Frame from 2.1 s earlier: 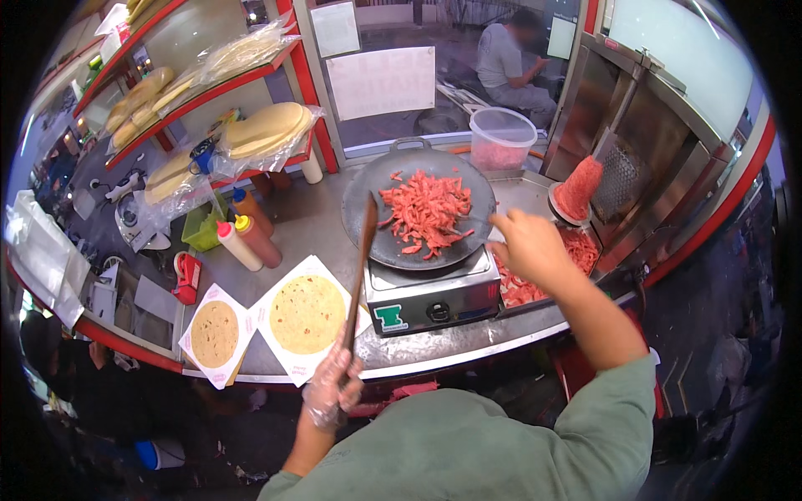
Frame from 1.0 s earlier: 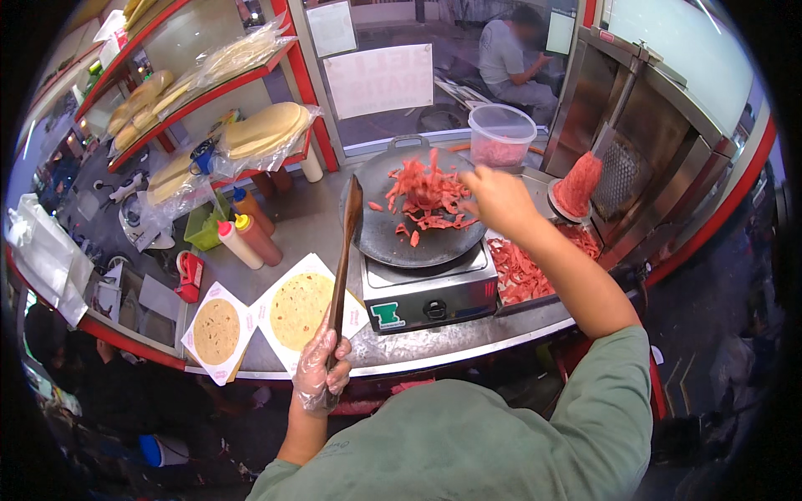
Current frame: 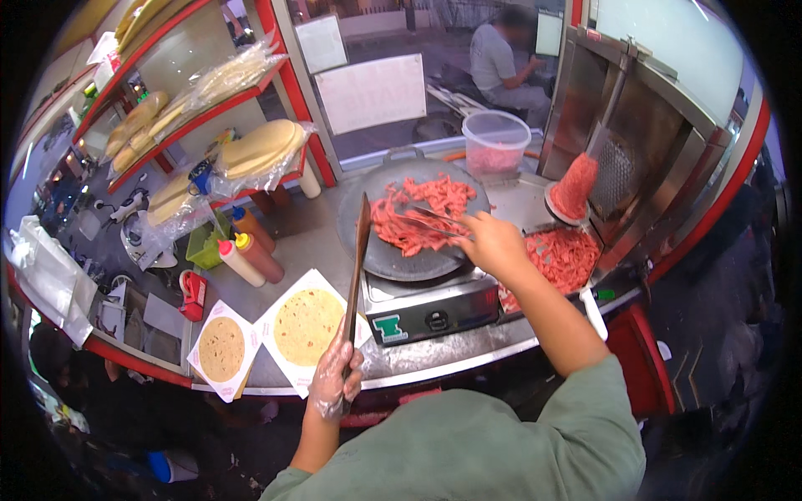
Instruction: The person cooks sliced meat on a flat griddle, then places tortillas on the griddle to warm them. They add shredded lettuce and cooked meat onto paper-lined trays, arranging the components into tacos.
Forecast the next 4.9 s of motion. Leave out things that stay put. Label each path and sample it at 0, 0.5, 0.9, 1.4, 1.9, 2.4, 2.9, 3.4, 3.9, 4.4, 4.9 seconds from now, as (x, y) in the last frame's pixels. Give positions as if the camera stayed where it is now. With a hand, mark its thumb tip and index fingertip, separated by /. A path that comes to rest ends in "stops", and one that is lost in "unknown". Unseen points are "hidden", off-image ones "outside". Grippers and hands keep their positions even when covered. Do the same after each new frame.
long wooden spatula: (356, 276) (346, 268) (349, 267) (377, 258) (408, 288) (389, 271) (375, 267) (367, 256) (361, 250) (378, 223) (372, 261)
metal tongs: (439, 222) (474, 217) (474, 228) (475, 245) (504, 272) (482, 315) (489, 308) (499, 297) stops
left hand: (348, 345)/(346, 321) (334, 335)/(335, 309) (328, 335)/(333, 309) (354, 316)/(361, 290) (385, 370)/(373, 337) (361, 342)/(360, 303) (343, 330)/(339, 297) (342, 308)/(338, 280) (337, 297)/(335, 269) (352, 279)/(352, 245) (352, 316)/(348, 285)
right hand: (458, 241)/(467, 225) (480, 231)/(493, 222) (480, 244)/(492, 240) (477, 257)/(486, 253) (511, 303)/(517, 283) (488, 338)/(498, 313) (490, 330)/(503, 310) (499, 321)/(507, 305) stops

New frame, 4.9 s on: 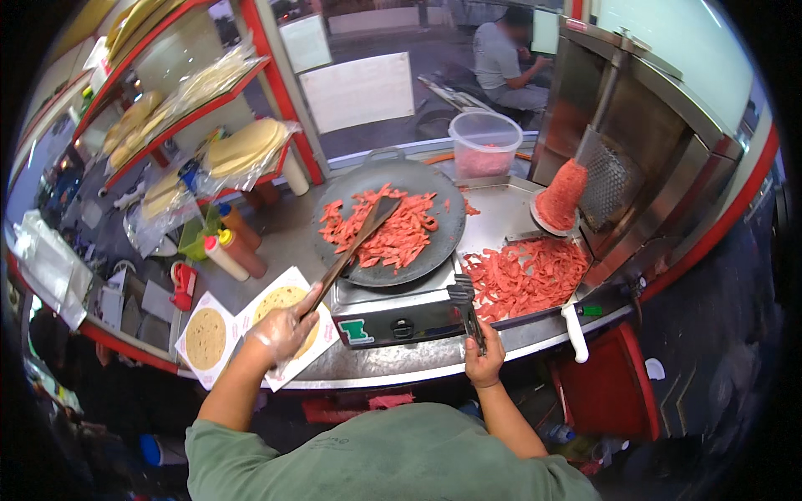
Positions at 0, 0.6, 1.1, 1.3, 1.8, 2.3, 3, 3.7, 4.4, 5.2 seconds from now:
long wooden spatula: (341, 263) (349, 277) (341, 282) (342, 273) (352, 304) (340, 290) (342, 290) (326, 250) (356, 285) (338, 255)
metal tongs: (469, 311) (478, 309) (471, 312) (465, 313) (475, 310) (468, 312) (533, 271) (530, 277) stops
left hand: (317, 317)/(317, 285) (324, 323)/(330, 296) (306, 341)/(307, 314) (310, 325)/(315, 302) (310, 367)/(313, 339) (303, 353)/(307, 331) (297, 349)/(299, 324) (296, 300)/(298, 275) (333, 335)/(336, 303) (317, 302)/(315, 276)
right hand: (468, 338)/(480, 319) (478, 335)/(488, 319) (471, 335)/(483, 319) (467, 338)/(479, 320) (472, 336)/(485, 319) (469, 334)/(481, 316) (531, 296)/(545, 283) (404, 339)/(410, 326) (418, 341)/(425, 325) (436, 356)/(437, 353)

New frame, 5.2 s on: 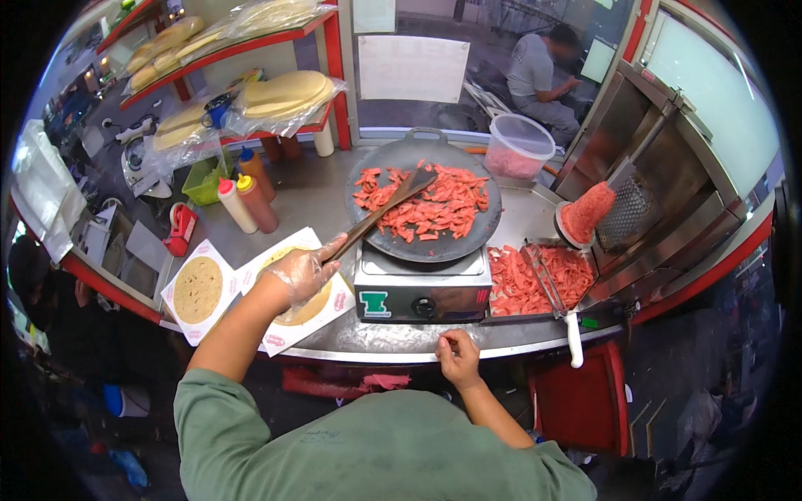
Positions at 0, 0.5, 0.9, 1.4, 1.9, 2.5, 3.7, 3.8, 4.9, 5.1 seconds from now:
long wooden spatula: (367, 223) (377, 204) (363, 204) (372, 247) (337, 261) (327, 245) (366, 239) (366, 236) (328, 255) (389, 263)
metal tongs: (544, 277) (540, 275) (555, 267) (460, 184) (515, 198) (502, 193) (459, 181) (457, 177) (499, 205) (473, 205)
left hand: (338, 268)/(337, 241) (345, 249)/(346, 220) (325, 240)/(331, 222) (347, 287)/(355, 268) (315, 329)/(317, 306) (312, 294)/(320, 277) (341, 302)/(349, 282) (339, 299)/(347, 278) (318, 303)/(321, 279) (375, 320)/(376, 293)
right hand: (443, 340)/(444, 337) (550, 297)/(563, 282) (564, 285)/(568, 264) (477, 180)/(487, 198) (534, 205)/(544, 209) (519, 201)/(527, 185) (471, 182)/(466, 167) (470, 185)/(464, 170) (518, 209)/(520, 198) (490, 200)/(495, 218)

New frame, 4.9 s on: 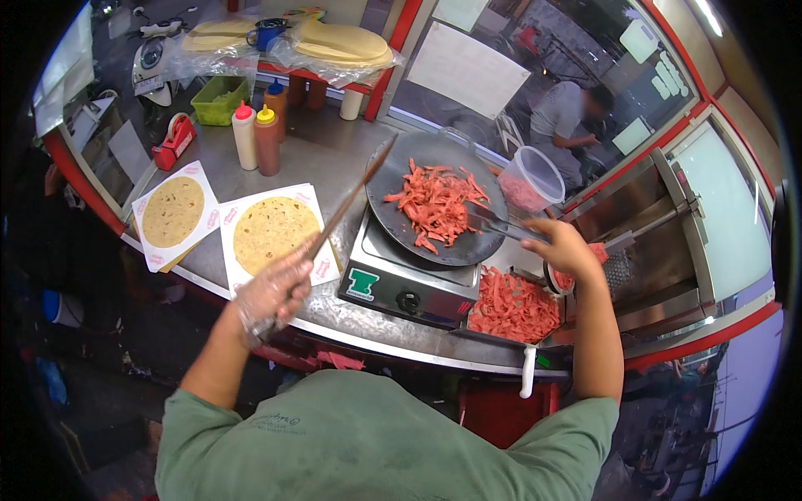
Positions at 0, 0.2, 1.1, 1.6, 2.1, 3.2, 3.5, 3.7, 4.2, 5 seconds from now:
long wooden spatula: (335, 219) (393, 247) (368, 216) (347, 229) (358, 213) (326, 224) (386, 223) (396, 200) (399, 230) (405, 207)
metal tongs: (504, 227) (478, 218) (517, 225) (478, 220) (445, 211) (519, 206) (489, 209) (485, 174) (467, 193) (455, 224)
left hand: (312, 265)/(316, 242) (365, 299)/(367, 272) (345, 269)/(349, 245) (314, 293)/(317, 271) (323, 274)/(329, 248) (283, 299)/(292, 273) (357, 260)/(363, 240) (351, 243)/(361, 225) (352, 281)/(360, 261) (348, 265)/(362, 237)
right hand: (521, 237)/(524, 227) (497, 219)/(494, 237) (522, 223)/(521, 238) (478, 242)/(491, 225) (460, 231)/(469, 219) (526, 213)/(534, 212) (501, 211)/(501, 227) (492, 193)/(500, 189) (485, 209)/(490, 209) (471, 244)/(480, 235)

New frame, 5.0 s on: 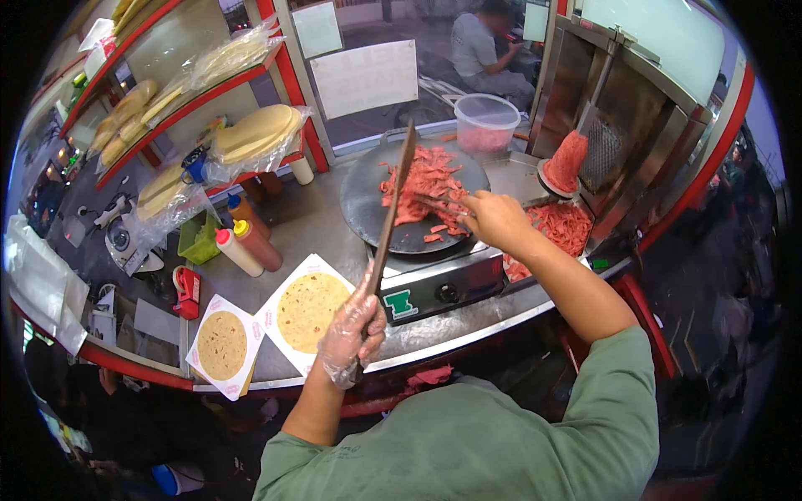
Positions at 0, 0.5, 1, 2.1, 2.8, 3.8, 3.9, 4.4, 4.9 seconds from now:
long wooden spatula: (388, 225) (366, 269) (381, 250) (373, 282) (367, 242) (372, 260) (366, 266) (357, 264) (371, 255)
metal tongs: (444, 207) (438, 158) (438, 178) (458, 201) (441, 162) (427, 182) (418, 199) (460, 196) (453, 196)
batch of red sliced meat: (426, 188) (406, 204) (415, 207) (420, 202) (425, 189) (413, 191) stops
left hand: (373, 301)/(373, 271) (374, 351)/(364, 328) (386, 306)/(379, 288) (385, 351)/(374, 329) (351, 299)/(355, 278) (365, 326)/(364, 304) (359, 330)/(358, 308) (341, 330)/(349, 310) (348, 316)/(356, 297)
right hand: (467, 214)/(471, 201) (451, 161)/(444, 148) (452, 177)/(462, 184) (475, 214)/(470, 192) (457, 175)/(465, 171) (440, 200)/(446, 190) (446, 204)/(451, 194) (462, 216)/(474, 204) (462, 216)/(472, 212)

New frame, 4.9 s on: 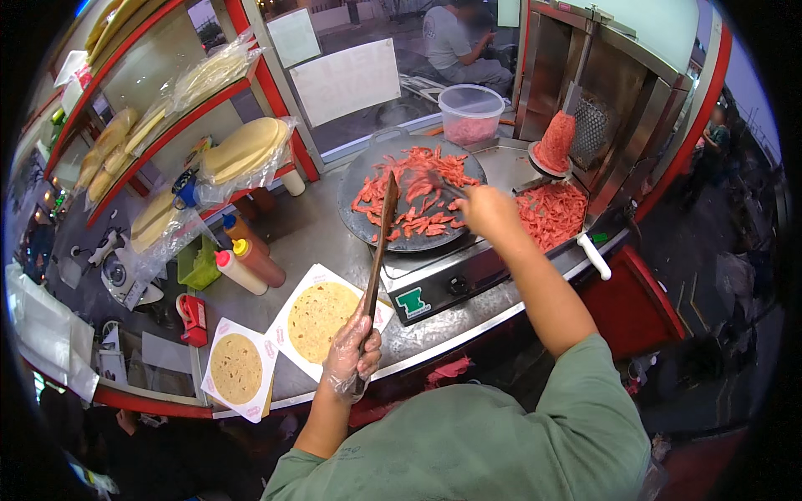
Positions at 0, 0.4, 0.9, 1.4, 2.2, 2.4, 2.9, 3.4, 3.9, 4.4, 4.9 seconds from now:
long wooden spatula: (377, 258) (396, 262) (399, 256) (392, 240) (433, 255) (414, 226) (426, 255) (387, 243) (371, 240) (330, 294) (406, 255)
metal tongs: (449, 189) (452, 184) (472, 187) (500, 209) (518, 182) (507, 202) (539, 208) (534, 226) (479, 203) (451, 171) (449, 146)
batch of red sliced meat: (412, 193) (415, 191) (421, 192) (417, 191) (420, 189) (424, 185) (424, 182) (415, 187) (404, 193) stops
left hand: (363, 321)/(367, 301) (392, 325)/(391, 307) (410, 324)/(397, 305) (390, 316)/(385, 297) (428, 327)/(414, 305) (419, 312)/(401, 292) (425, 328)/(405, 297) (379, 317)/(365, 289) (355, 288)/(354, 269) (320, 373)/(326, 350) (393, 325)/(392, 304)
right hand: (460, 208)/(469, 203) (472, 202)/(480, 200) (480, 198)/(481, 192) (506, 214)/(504, 206) (521, 196)/(524, 191) (523, 208)/(525, 209) (552, 226)/(549, 220) (548, 249)/(542, 241) (507, 210)/(498, 192) (474, 173)/(478, 176) (469, 161)/(466, 148)

